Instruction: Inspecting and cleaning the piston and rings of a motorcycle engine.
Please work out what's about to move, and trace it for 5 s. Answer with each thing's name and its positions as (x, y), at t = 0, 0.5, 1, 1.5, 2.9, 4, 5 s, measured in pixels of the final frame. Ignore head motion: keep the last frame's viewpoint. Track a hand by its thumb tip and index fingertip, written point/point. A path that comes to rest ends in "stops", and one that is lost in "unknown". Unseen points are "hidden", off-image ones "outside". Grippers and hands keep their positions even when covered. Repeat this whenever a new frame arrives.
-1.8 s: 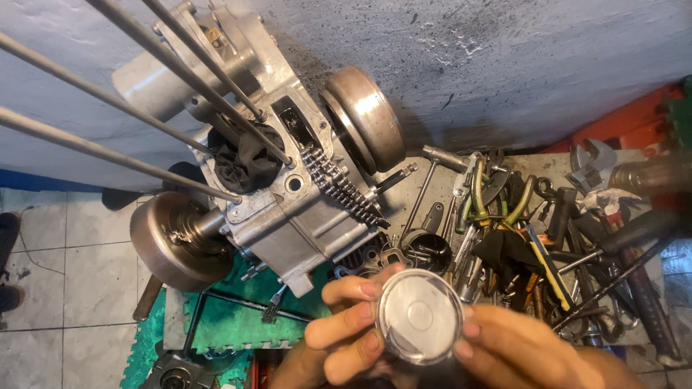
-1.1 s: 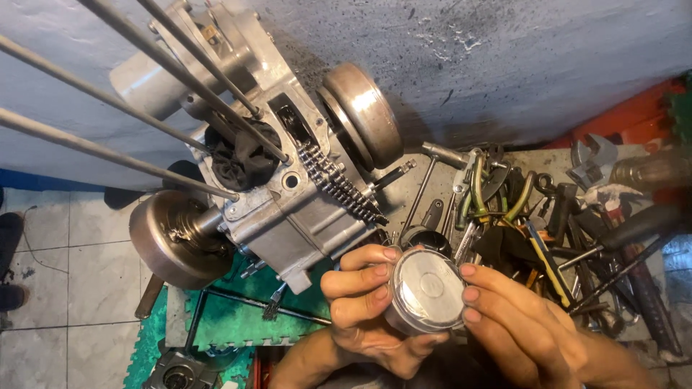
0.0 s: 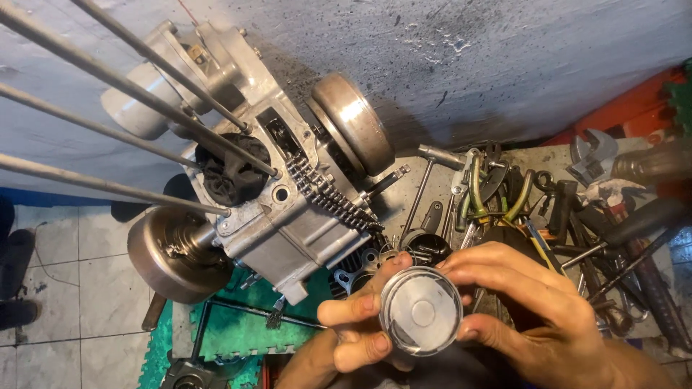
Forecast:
silver piston: (421, 311) (419, 301) (425, 291) (423, 272) (440, 286) (342, 342) (478, 257)
left hand: (393, 335)/(396, 295) (418, 348)/(377, 329) (423, 312)/(382, 301) (432, 320)/(392, 260) (449, 318)/(432, 261) (348, 371)/(313, 326) (455, 313)/(450, 273)
right hand: (457, 329)/(450, 275) (454, 323)/(445, 262) (464, 305)/(444, 253) (465, 287)/(444, 233) (483, 338)/(437, 284) (442, 297)/(417, 292) (486, 295)/(490, 227)

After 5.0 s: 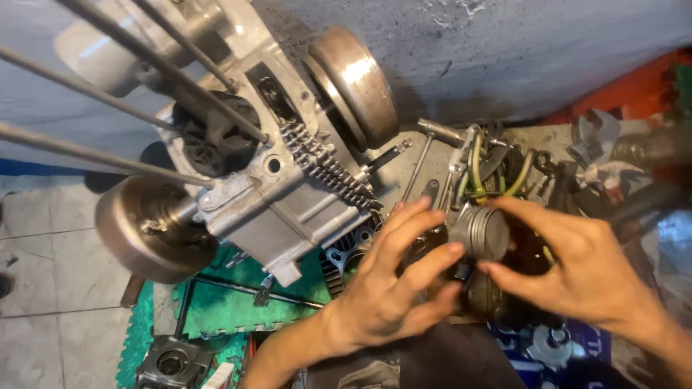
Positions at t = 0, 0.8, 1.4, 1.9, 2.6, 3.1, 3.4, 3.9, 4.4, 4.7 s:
silver piston: (479, 233) (387, 169) stops
shiny piston ring: hidden hidden hidden hidden (502, 197) (495, 194) (475, 192) (448, 223) (453, 234) (456, 234)
left hand: (455, 291)/(456, 250) (444, 338)/(449, 317) (436, 260)/(426, 230) (438, 206)/(437, 190) (443, 248)/(439, 206) (441, 244)/(435, 204) (436, 242)/(427, 206) (431, 221)/(426, 207) (441, 232)/(433, 220) (440, 235)/(433, 224)
right hand: (486, 272)/(492, 202) (401, 188)/(413, 161) (472, 165)/(435, 136) (552, 180)/(519, 142) (532, 208)/(521, 199) (549, 197)/(547, 176) (507, 204)/(486, 189) (468, 228)/(473, 229) (470, 226)/(473, 239) (467, 218)/(469, 231)

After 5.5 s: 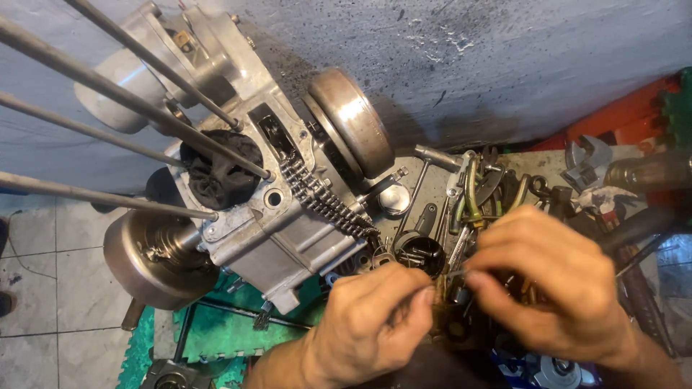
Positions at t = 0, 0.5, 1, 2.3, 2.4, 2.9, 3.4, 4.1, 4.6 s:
shiny piston ring: (423, 306) (411, 312) (410, 310) (381, 271) (381, 271) (381, 271) (381, 271) hidden hidden
left hand: (428, 294)/(425, 288) (382, 308)/(379, 317) (321, 319)/(314, 317) (360, 317)/(362, 309) (377, 323)/(372, 314) (380, 324)/(375, 316) (374, 322)/(371, 314) (376, 321)/(370, 307) (404, 295)/(402, 290)
right hand: (462, 285)/(470, 266) (452, 316)/(452, 311) (442, 304)/(436, 297) (467, 226)/(458, 232) (453, 187)/(443, 197) (415, 183)/(416, 197) (405, 202)/(402, 209) (396, 292)/(390, 231) (443, 318)/(455, 297)

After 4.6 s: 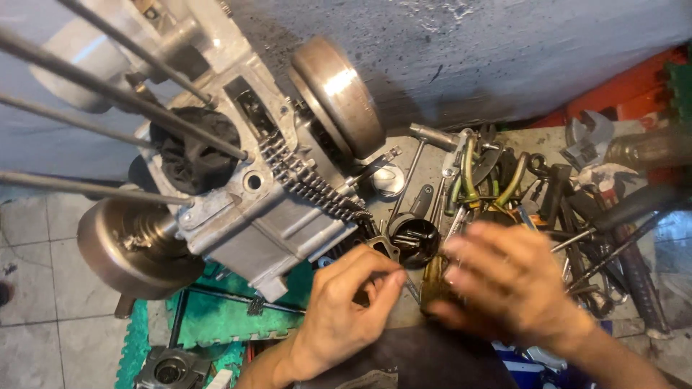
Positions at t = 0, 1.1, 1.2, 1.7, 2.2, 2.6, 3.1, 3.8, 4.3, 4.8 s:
thin dark piston ring: hidden (401, 265) (397, 259) hidden hidden hidden hidden (450, 215) (450, 222) (451, 229)
black cloth rag: (500, 224) (583, 295) (478, 335) (471, 300) (472, 263) (453, 234) (445, 272) (475, 253) (512, 261) (489, 253)
left hand: (399, 275)/(397, 270) (406, 254)/(395, 240) (404, 252)/(393, 223) (413, 275)/(418, 261) (410, 250)/(412, 228) (412, 256)/(416, 236) (405, 259)/(406, 246) (411, 228)/(409, 215) (415, 250)/(406, 249) (436, 242)/(436, 252)
right hand: (439, 298)/(451, 276) (530, 319)/(567, 305) (488, 342)/(505, 335) (466, 275)/(463, 257) (448, 244)/(433, 229) (462, 235)/(446, 235) (437, 266)/(436, 230) (488, 214)/(488, 218) (552, 240)/(543, 223) (523, 236)/(499, 219)

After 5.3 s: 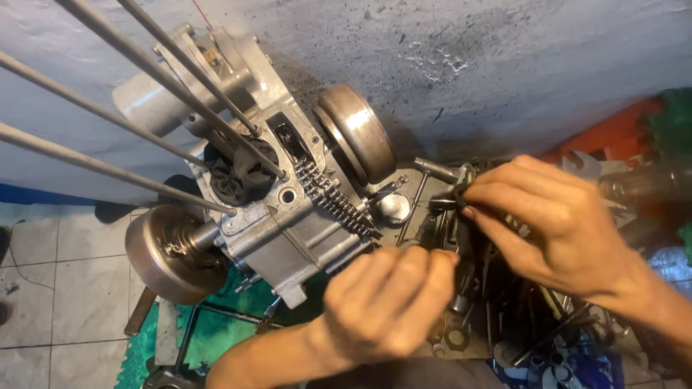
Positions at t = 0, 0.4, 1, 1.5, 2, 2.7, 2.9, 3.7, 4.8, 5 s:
thin dark piston ring: (447, 232) (442, 238) (434, 247) (445, 244) (425, 265) (407, 308) (405, 300) (400, 313) (410, 311) (411, 293)
black cloth rag: (471, 232) (448, 242) (442, 246) (450, 243) (529, 297) (481, 264) stops
left hand: (440, 253)/(438, 249) (436, 263)/(434, 243) (415, 251)/(411, 241) (412, 242)/(407, 238) (420, 243)/(417, 243) (392, 310)/(387, 312) (391, 300)/(388, 302) (418, 355)/(408, 267) (434, 344)/(425, 277) (437, 320)/(420, 246)
right hand: (477, 211)/(475, 188) (496, 261)/(466, 233) (463, 246)/(458, 224) (479, 245)/(482, 238) (566, 289)/(582, 293) (418, 328)/(423, 290) (416, 322)/(424, 279) (429, 279)/(416, 241) (444, 187)/(437, 179) (485, 198)/(477, 189)

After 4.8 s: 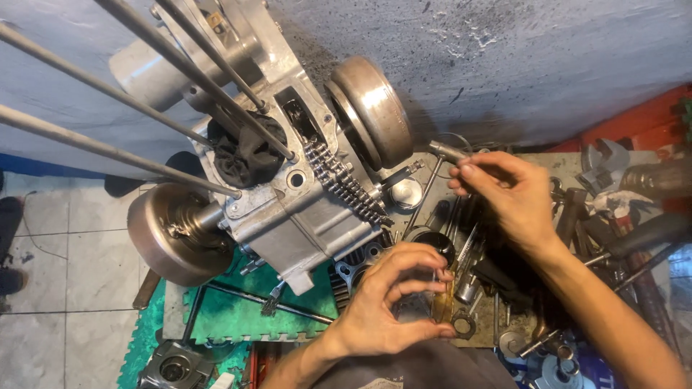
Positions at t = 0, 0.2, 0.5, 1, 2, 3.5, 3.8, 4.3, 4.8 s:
silver piston: (405, 193) (405, 193) (405, 193) (405, 193) (403, 191) (455, 247) (465, 248) (463, 256) (462, 268)
thin dark piston ring: (424, 299) (426, 282) (437, 306) (444, 320) (393, 301) (455, 247) (464, 247) (464, 254) (466, 259)
left hand: (447, 334)/(442, 266) (452, 310)/(438, 234) (453, 350)/(457, 268) (452, 368)/(458, 289) (404, 347)/(401, 264) (484, 294)/(426, 225) (482, 297)/(440, 225) (473, 303)/(440, 220) (479, 296)/(431, 213)
right hand: (465, 172)/(458, 163) (510, 185)/(501, 176) (510, 191)/(506, 179) (416, 189)/(418, 179) (418, 218)/(405, 182) (464, 296)/(482, 264) (464, 285)/(505, 270) (474, 303)/(499, 275) (511, 243)/(529, 230)

